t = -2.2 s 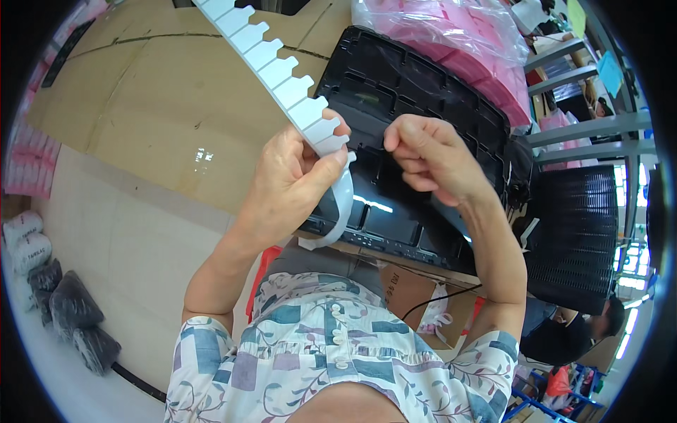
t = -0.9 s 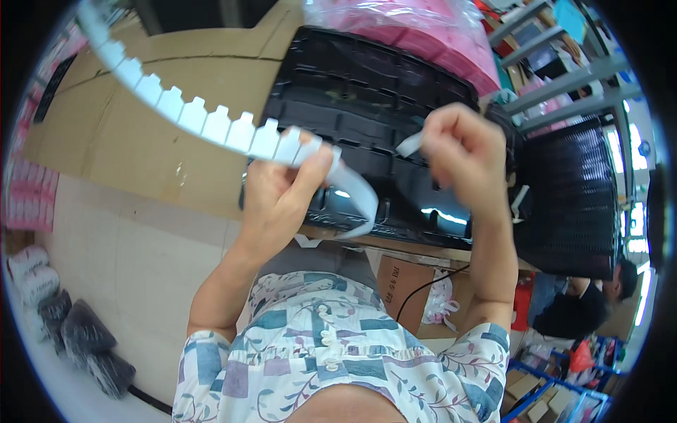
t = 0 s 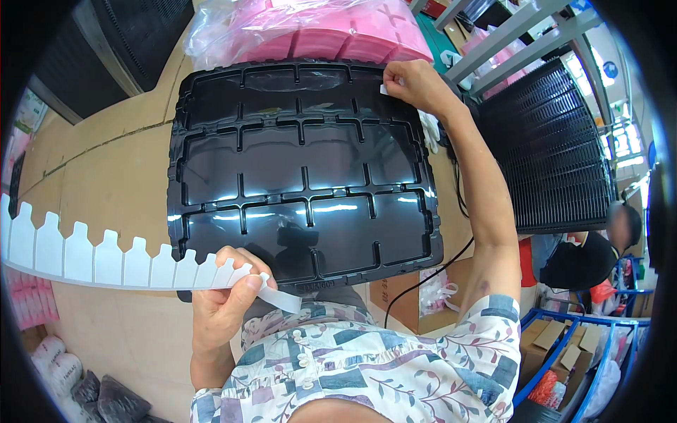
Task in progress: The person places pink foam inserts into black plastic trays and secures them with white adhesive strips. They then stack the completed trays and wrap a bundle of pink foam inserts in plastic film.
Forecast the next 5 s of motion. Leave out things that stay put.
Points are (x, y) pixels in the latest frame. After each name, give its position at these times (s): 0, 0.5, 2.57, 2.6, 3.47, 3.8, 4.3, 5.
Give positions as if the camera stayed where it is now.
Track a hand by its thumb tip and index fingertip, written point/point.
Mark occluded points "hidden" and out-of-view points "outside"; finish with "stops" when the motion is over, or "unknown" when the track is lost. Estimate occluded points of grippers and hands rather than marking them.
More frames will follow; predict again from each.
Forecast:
white strip of adhesive tabs: (143, 266) (142, 279) (218, 269) (217, 269) (217, 283) (217, 283) (220, 253) (225, 253)
small white adhesive tab: hidden hidden (314, 303) (314, 301) (440, 232) (407, 227) (404, 224) (402, 226)
left hand: (256, 275)/(254, 279) (259, 283)/(257, 287) (302, 296)/(306, 294) (302, 294)/(306, 293) (324, 310)/(321, 304) (327, 307)/(321, 302) (319, 273)/(313, 264) (317, 276)/(313, 273)
right hand: (388, 84)/(392, 81) (387, 90)/(391, 86) (328, 302)/(334, 301) (328, 302)/(333, 302) (438, 243)/(441, 239) (415, 226)/(416, 217) (413, 218)/(416, 214) (408, 215)/(420, 215)

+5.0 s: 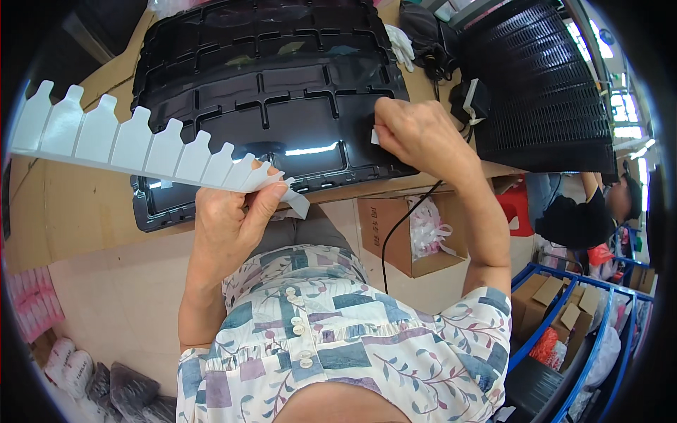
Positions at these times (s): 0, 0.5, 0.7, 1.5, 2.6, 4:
white strip of adhesive tabs: (166, 151) (129, 180) (71, 233) (28, 223) stops
pink foam insert: hidden hidden hidden outside outside (233, 31)
left hand: (277, 186)/(273, 185) (246, 198)/(243, 188) (131, 241)/(125, 219) (267, 7)/outside unknown
right hand: (381, 125)/(393, 122) (471, 149)/(469, 153) (468, 199)/(466, 199) outside unknown

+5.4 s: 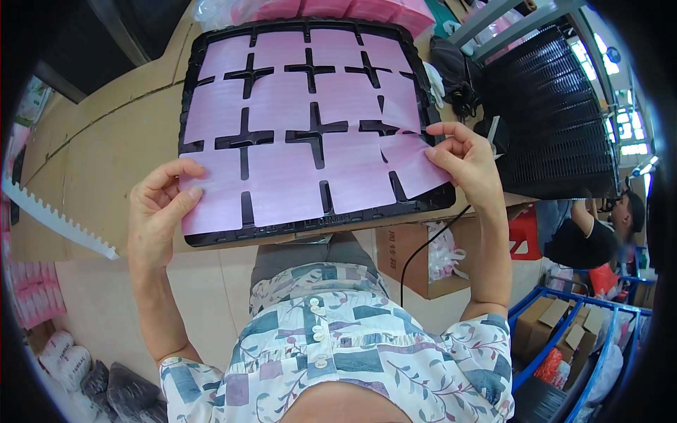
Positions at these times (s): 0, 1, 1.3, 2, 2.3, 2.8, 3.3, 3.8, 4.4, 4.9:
pink foam insert: (312, 108) (312, 111) (292, 113) (315, 110) stops
left hand: (196, 187)/(201, 176) (205, 184)/(205, 176) (212, 182)/(211, 176) (206, 180)/(207, 169) (204, 180)/(205, 170) (203, 182)/(204, 171) (200, 195)/(204, 178) (323, 206)/(345, 174) (258, 245)/(231, 197) (255, 225)/(227, 172)
right hand: (430, 151)/(429, 135) (432, 156)/(435, 149) (435, 157)/(437, 150) (433, 160)/(435, 152) (431, 160)/(434, 152) (432, 163)/(434, 155) (434, 181)/(437, 167) (367, 197)/(364, 154) (419, 219)/(425, 182) (433, 213)/(442, 163)

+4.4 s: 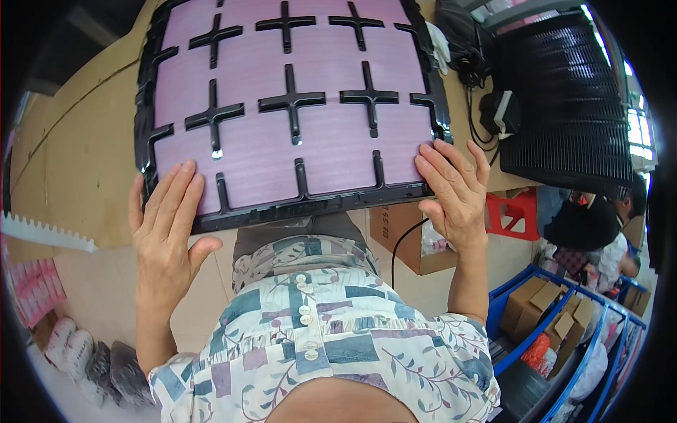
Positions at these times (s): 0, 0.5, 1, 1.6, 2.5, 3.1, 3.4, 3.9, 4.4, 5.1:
left hand: (228, 234)/(197, 180) (220, 216)/(187, 156) (213, 60)/(206, 26) (191, 41)/(183, 20) (146, 135)/(136, 100) (154, 121)/(128, 85) (344, 96)/(370, 38) (380, 73)/(390, 31) stops
right hand: (414, 204)/(424, 161) (431, 203)/(446, 142) (398, 43)/(403, 21) (392, 18)/(395, 1) (409, 85)/(415, 61) (429, 25)/(426, 18) outside outside outside (384, 1)/outside

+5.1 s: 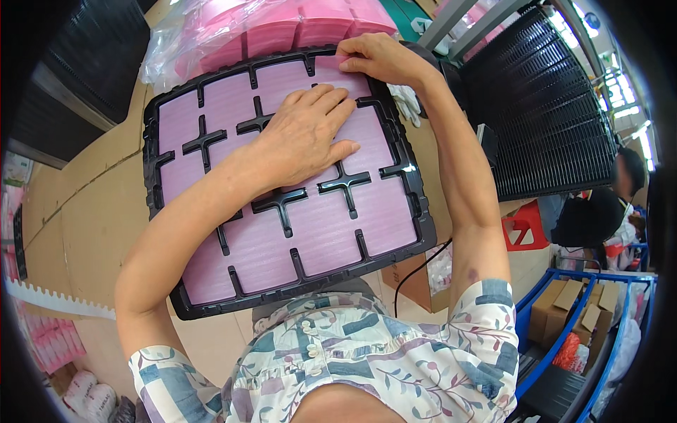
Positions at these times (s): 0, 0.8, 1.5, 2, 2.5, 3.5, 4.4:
right hand: (342, 66)/(345, 58) (338, 71)/(345, 62) (339, 70)/(344, 60) (346, 61)/(344, 53) (376, 69)/(354, 60) (371, 132)/(365, 104) (396, 264)/(397, 224)

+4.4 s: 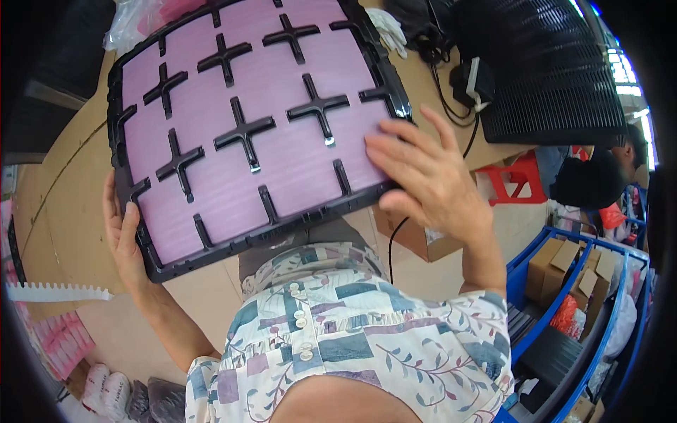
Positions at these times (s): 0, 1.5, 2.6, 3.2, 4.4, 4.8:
black plastic tray: (237, 106) (234, 98) (352, 47) (418, 114) hidden hidden
pink foam insert: (237, 102) (238, 102) (373, 51) (426, 113) hidden (609, 65)
left hand: (134, 202)/(119, 172) (91, 266)/(69, 202) (134, 196)/(144, 134) (160, 226)/(158, 158) unknown
right hand: (380, 200)/(380, 156) (428, 194)/(459, 153) (602, 167)/(634, 136) unknown

